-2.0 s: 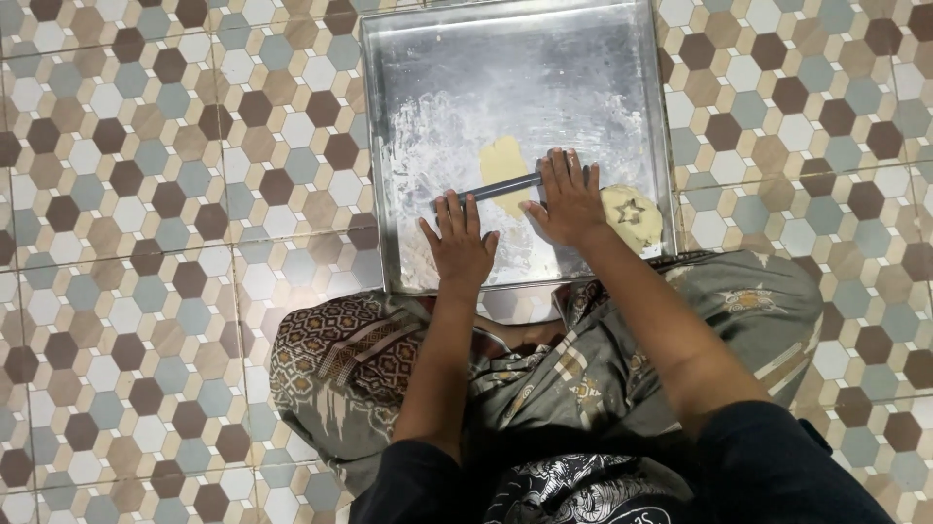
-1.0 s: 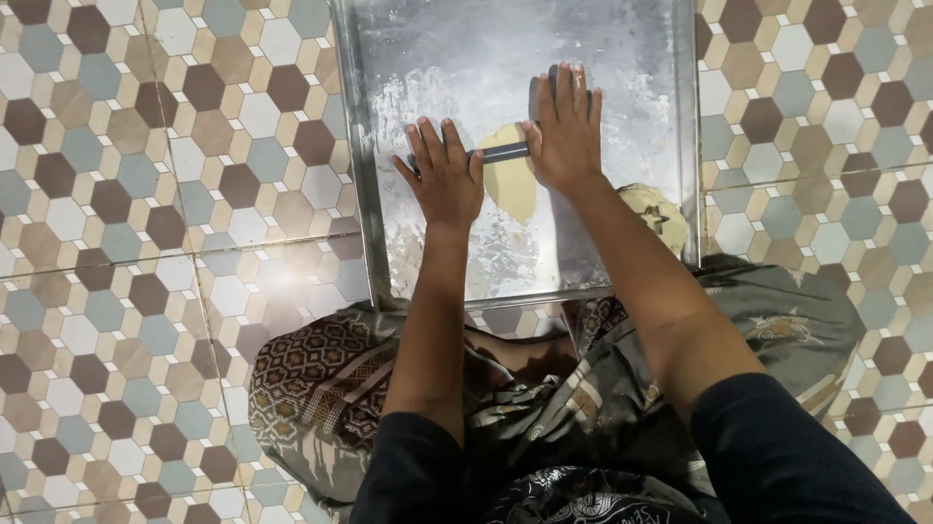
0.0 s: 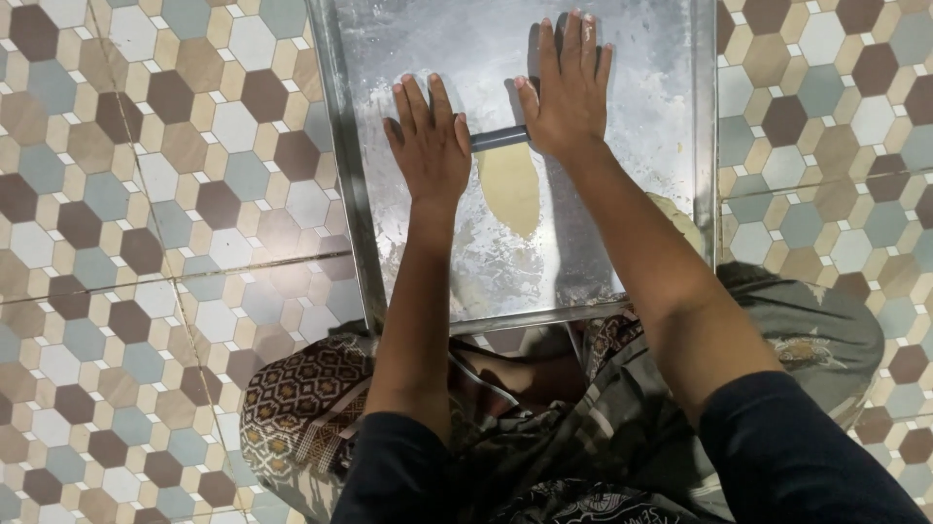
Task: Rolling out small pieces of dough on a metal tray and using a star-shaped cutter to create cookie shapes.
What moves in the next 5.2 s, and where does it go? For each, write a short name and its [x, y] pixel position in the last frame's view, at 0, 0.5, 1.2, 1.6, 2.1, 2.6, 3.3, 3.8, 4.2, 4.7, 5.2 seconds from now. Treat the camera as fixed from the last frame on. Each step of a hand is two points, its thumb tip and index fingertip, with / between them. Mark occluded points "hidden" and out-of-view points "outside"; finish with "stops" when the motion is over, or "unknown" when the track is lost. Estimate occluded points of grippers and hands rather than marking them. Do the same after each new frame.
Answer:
gray pipe rolling pin: [497, 138] [500, 158] [496, 128] [491, 119] [492, 123] [400, 178] [408, 214] [405, 238] [426, 232] [397, 234] [494, 223]
left hand: [459, 114]/[432, 77] [470, 162]/[441, 128] [455, 96]/[430, 61] [445, 79]/[414, 43] [475, 146]/[455, 98] [403, 230]/[390, 201] [396, 234]/[413, 218] [401, 250]/[419, 246] [427, 285]/[412, 268] [408, 259]/[395, 259] [478, 247]/[465, 235]
right hand: [520, 76]/[548, 23] [524, 120]/[554, 66] [517, 58]/[546, 5] [525, 55]/[535, 15] [535, 126]/[539, 103] [424, 321]/[426, 308] [408, 280]/[404, 282] [390, 253]/[407, 262] [408, 166]/[424, 180] [465, 277]/[463, 272] [528, 220]/[512, 170]

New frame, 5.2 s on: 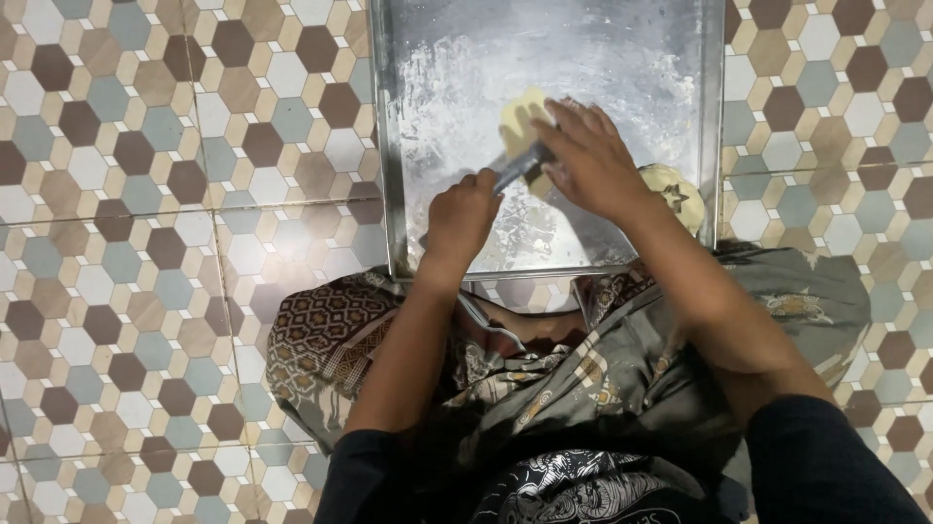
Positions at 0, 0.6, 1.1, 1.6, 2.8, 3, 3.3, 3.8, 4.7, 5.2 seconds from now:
gray pipe rolling pin: [513, 172] [525, 174] [512, 142] [508, 126] [519, 175] [523, 175] [517, 162] [515, 164] [519, 195] [523, 200]
left hand: [496, 196]/[485, 184] [486, 193]/[485, 163] [486, 121]/[463, 91] [480, 76]/[449, 42] [504, 214]/[475, 177] [507, 198]/[471, 165] [496, 158]/[461, 127] [491, 156]/[468, 120] [513, 245]/[481, 204] [518, 239]/[495, 199]
right hand: [544, 167]/[532, 122] [549, 185]/[552, 144] [532, 111]/[546, 64] unknown

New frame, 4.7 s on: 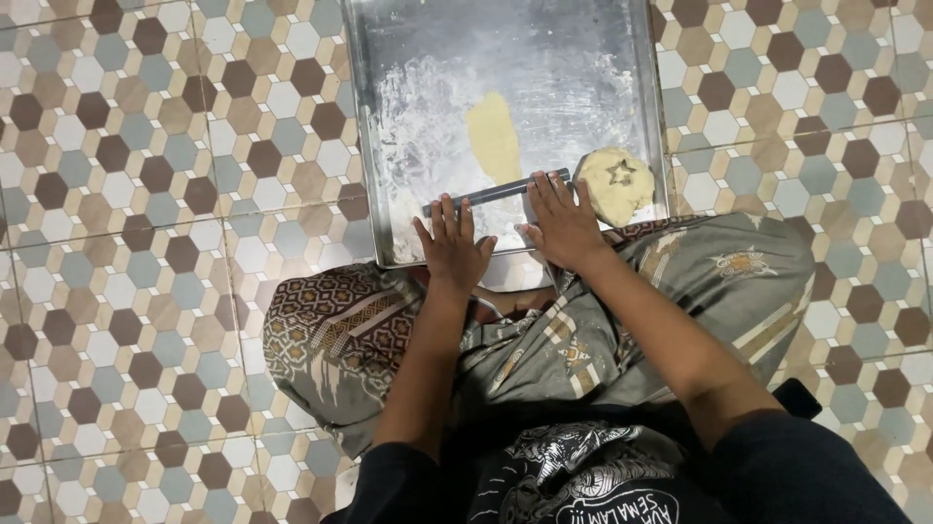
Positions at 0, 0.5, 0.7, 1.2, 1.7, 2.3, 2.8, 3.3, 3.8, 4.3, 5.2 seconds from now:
gray pipe rolling pin: [496, 192] [499, 197] [500, 193] [496, 192] [501, 203] [504, 143] [505, 148] [515, 147] [515, 147] [514, 142] [566, 105]
left hand: [494, 239]/[463, 204] [498, 233]/[476, 199] [499, 228]/[476, 196] [481, 221]/[487, 184] [481, 211]/[485, 202] [497, 171]/[485, 137] [507, 132]/[499, 99] [524, 117]/[520, 85] [532, 117]/[533, 76] [542, 89]/[537, 52] [519, 177]/[505, 135]
right hand: [525, 225]/[532, 189] [530, 223]/[532, 185] [530, 221]/[533, 186] [537, 208]/[534, 187] [545, 213]/[542, 198] [531, 187]/[538, 173] [508, 194]/[532, 153] [504, 195]/[536, 150] [502, 191]/[542, 150] [526, 178]/[545, 163] [563, 148]/[571, 147]

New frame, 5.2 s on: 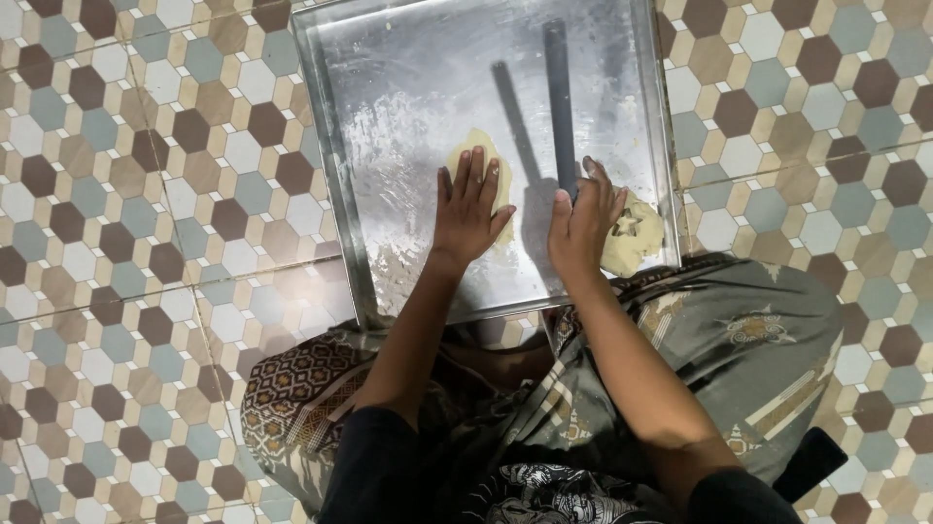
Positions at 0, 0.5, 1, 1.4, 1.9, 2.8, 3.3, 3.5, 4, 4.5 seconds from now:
gray pipe rolling pin: [564, 138] [726, 141] [617, 135] [582, 111] [591, 112] [477, 170] [393, 228] [397, 228] [379, 249] [380, 243]
star-shaped metal cookie cutter: [628, 224] [628, 224] [628, 224] [628, 224] [628, 224] [628, 224] [628, 224] [626, 215] [614, 213] [503, 222]
left hand: [514, 208]/[495, 161] [487, 204]/[462, 162] [411, 297]/[401, 265] [457, 260]/[436, 223] [506, 223]/[477, 178] [434, 228]/[426, 214] [404, 233]/[393, 241] [406, 232]/[390, 238] [399, 245]/[370, 246] [471, 248]/[462, 220]
right hand: [562, 190]/[571, 184] [672, 209]/[674, 198] [636, 175]/[653, 169] [599, 146]/[616, 136] [620, 146]/[632, 132] [493, 227]/[511, 213] [605, 233]/[626, 192] [613, 230]/[644, 195] [609, 224]/[616, 202] [511, 234]/[509, 211]

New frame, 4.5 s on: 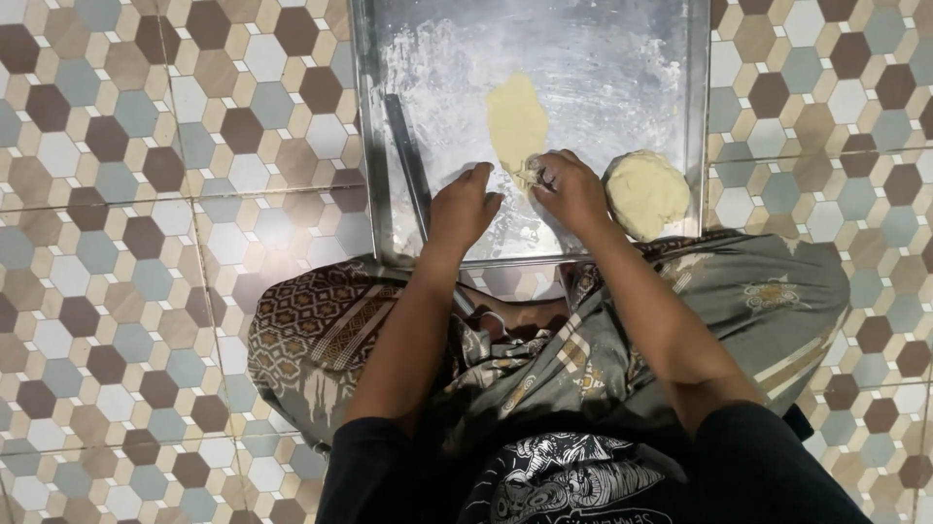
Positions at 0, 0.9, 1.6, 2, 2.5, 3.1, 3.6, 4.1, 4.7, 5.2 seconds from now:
gray pipe rolling pin: [414, 180] [414, 180] [414, 180] [414, 180] [414, 180] [414, 180] [414, 180] [409, 182] [516, 162] [525, 183]
left hand: [495, 197]/[488, 169] [519, 194]/[505, 175] [519, 193]/[509, 171] [515, 194]/[509, 170] [516, 194]/[508, 173] [508, 171]/[497, 175] [509, 172]/[498, 172] [405, 187]/[383, 202] [469, 182]/[460, 178] [486, 194]/[469, 181]
right hand: [536, 187]/[537, 163] [542, 188]/[536, 166] [544, 183]/[536, 166] [538, 180]/[536, 165] [539, 173]/[537, 165] [534, 162]/[541, 168] [528, 166]/[541, 168] [583, 173]/[587, 161] [578, 163]/[561, 131] [568, 182]/[555, 163]

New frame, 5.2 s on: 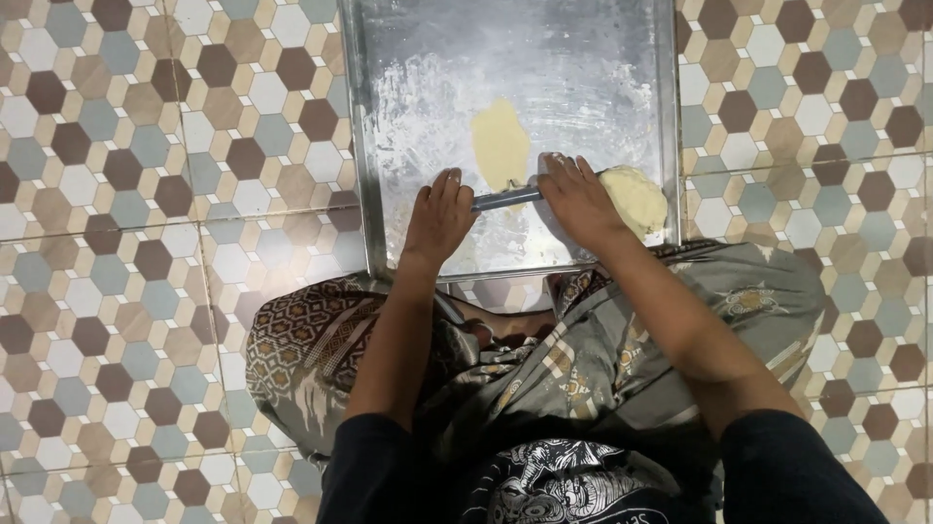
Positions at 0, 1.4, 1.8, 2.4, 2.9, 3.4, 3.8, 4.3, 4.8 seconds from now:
gray pipe rolling pin: [510, 196] [504, 199] [500, 209] [499, 200] [497, 205] [501, 198] [500, 208] [498, 212] [504, 236]
left hand: [477, 210]/[461, 199] [479, 187]/[463, 155] [472, 192]/[462, 160] [469, 185]/[457, 155] [469, 187]/[457, 154] [469, 183]/[454, 153] [469, 185]/[454, 155] [469, 193]/[450, 165] [462, 225]/[458, 205]
right hand: [555, 198]/[541, 180] [523, 199]/[532, 162] [524, 190]/[530, 145] [527, 175]/[531, 131] [522, 179]/[533, 139] [523, 177]/[536, 140] [523, 182]/[533, 143] [519, 189]/[535, 157] [541, 224]/[539, 188]

